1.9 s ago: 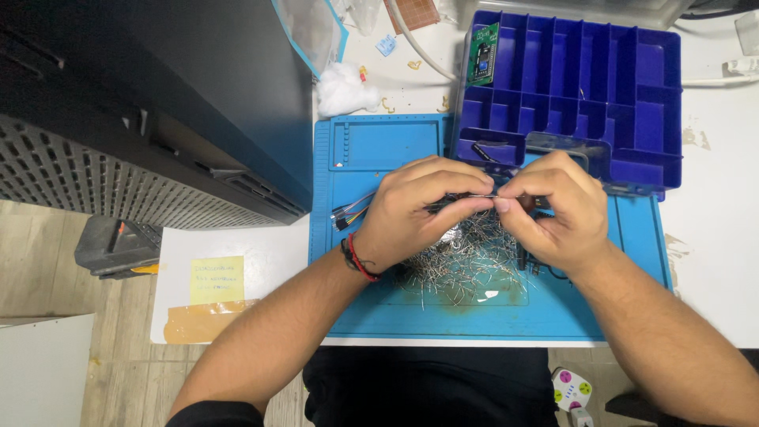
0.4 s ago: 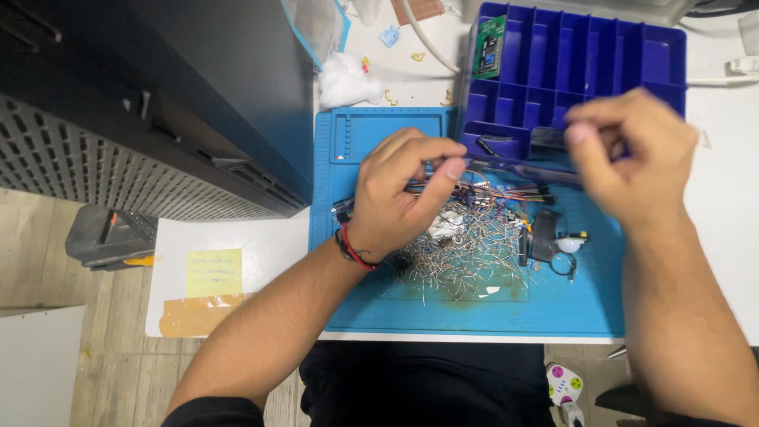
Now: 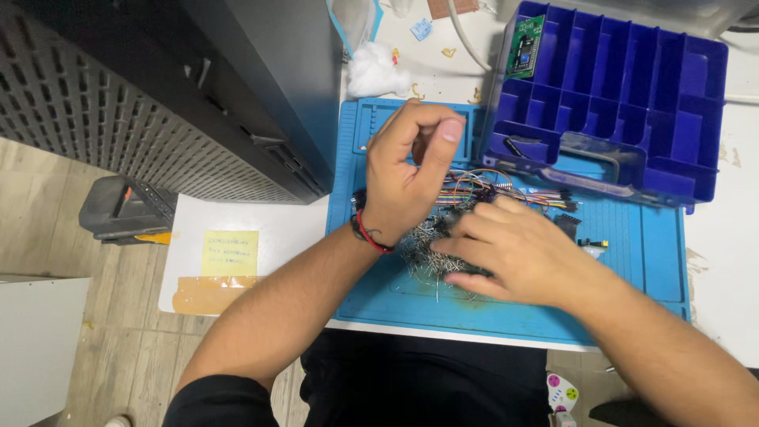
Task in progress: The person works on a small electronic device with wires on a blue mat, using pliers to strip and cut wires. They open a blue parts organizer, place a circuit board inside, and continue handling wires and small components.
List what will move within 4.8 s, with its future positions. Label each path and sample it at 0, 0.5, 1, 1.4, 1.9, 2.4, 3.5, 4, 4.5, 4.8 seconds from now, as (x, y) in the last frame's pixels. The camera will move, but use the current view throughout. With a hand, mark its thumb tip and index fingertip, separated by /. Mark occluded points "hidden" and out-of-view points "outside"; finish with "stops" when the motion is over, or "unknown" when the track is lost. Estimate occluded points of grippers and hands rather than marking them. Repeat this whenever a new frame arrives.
small round black component: hidden hidden hidden (508, 186) (525, 181) (574, 131) (597, 128) stops
tiny electronic component: hidden hidden hidden hidden hidden hidden hidden (464, 239) (526, 188) (523, 183)
left hand: (451, 125)/(458, 133) (451, 121)/(462, 118) (452, 119)/(466, 121) (504, 166)/(505, 148) (512, 175)/(519, 166) (490, 149)/(496, 142) (484, 146)/(458, 176) (484, 144)/(461, 181) (528, 199)/(525, 185) (519, 187)/(520, 174)
right hand: (445, 277)/(439, 245) (414, 265)/(411, 248) (442, 256)/(434, 233) (498, 199)/(494, 180) (516, 183)/(524, 174) (578, 145)/(588, 124) (505, 217)/(505, 209) (470, 239)/(475, 241) (520, 187)/(529, 185) (524, 181)/(531, 183)

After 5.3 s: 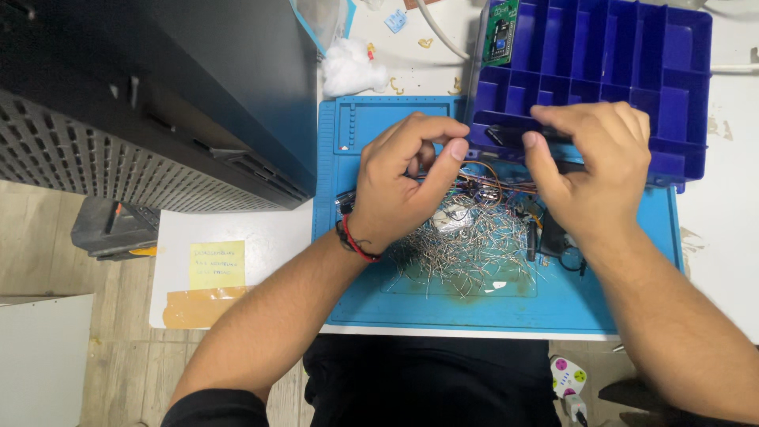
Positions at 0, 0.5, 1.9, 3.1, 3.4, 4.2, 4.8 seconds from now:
small clear plastic bag: (452, 217) (452, 217) (442, 221) (510, 155) (499, 168) (497, 130) (487, 136)
left hand: (461, 144)/(465, 136) (455, 144)/(461, 139) (458, 143)/(462, 142) (489, 174)/(494, 165) (481, 167)/(489, 161) (461, 140)/(465, 129) (461, 143)/(465, 133)
right hand: (531, 128)/(535, 118) (473, 235)/(491, 237) (458, 230)/(462, 219) (533, 158)/(546, 148) (492, 197)/(511, 160) (525, 126)/(524, 136) (499, 144)/(505, 144)

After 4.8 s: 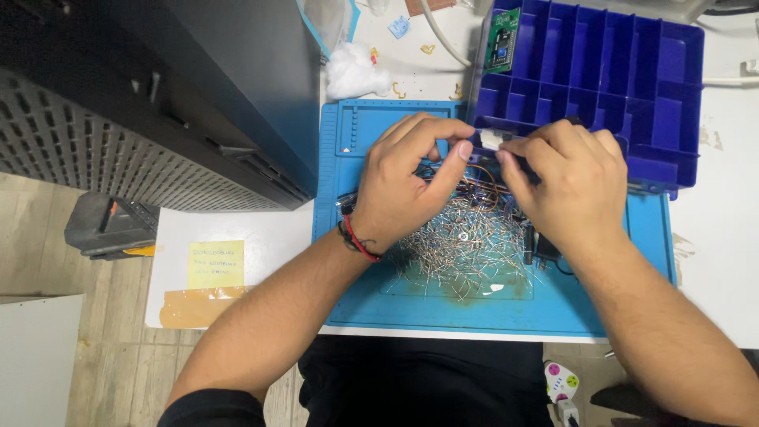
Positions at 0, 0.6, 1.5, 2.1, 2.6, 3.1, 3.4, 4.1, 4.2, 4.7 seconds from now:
small clear plastic bag: (492, 140) (490, 137) (489, 133) (489, 136) (503, 135) (517, 135) (494, 160) (485, 136) (489, 133) (510, 132)
left hand: (466, 147)/(471, 137) (467, 145)/(475, 134) (467, 145)/(474, 133) (468, 145)/(475, 135) (458, 150)/(467, 139) (483, 170)/(477, 133) (483, 161)/(482, 153) (466, 136)/(459, 146) (472, 133)/(466, 143) (496, 166)/(506, 131)
right hand: (501, 149)/(507, 149) (486, 161)/(488, 146) (488, 166)/(490, 140) (497, 158)/(501, 111) (489, 164)/(485, 140) (528, 132)/(530, 133) (499, 157)/(503, 150) (540, 131)/(529, 125) (555, 121)/(546, 119) (554, 120)/(558, 120)

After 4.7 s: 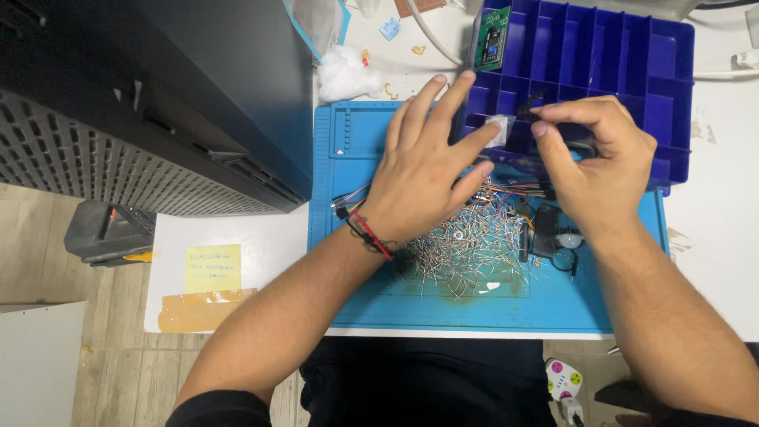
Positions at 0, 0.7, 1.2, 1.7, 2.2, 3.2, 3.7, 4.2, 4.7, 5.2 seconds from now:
small clear plastic bag: (498, 129) (489, 135) (492, 142) (487, 139) stops
black pin header strip: hidden (504, 128) (495, 119) (503, 129) (489, 135) hidden hidden (481, 144) stops
thin wire-lead component: hidden hidden hidden hidden hidden hidden hidden hidden (452, 241) (496, 197)
left hand: (486, 164)/(494, 129) (501, 187)/(484, 130) (494, 186)/(486, 131) (485, 180)/(477, 132) (466, 165)/(465, 133) (427, 149)/(453, 135) (427, 151)/(453, 139) (427, 151)/(450, 122) (436, 147)/(446, 125) (497, 206)/(495, 188)
right hand: (541, 117)/(545, 116) (521, 136)/(520, 122) (514, 135)/(513, 124) (519, 135)/(519, 118) (505, 147)/(505, 125) (510, 148)/(499, 127) (493, 163)/(492, 119) (497, 185)/(496, 171) (459, 243)/(461, 241) (494, 197)/(501, 195)

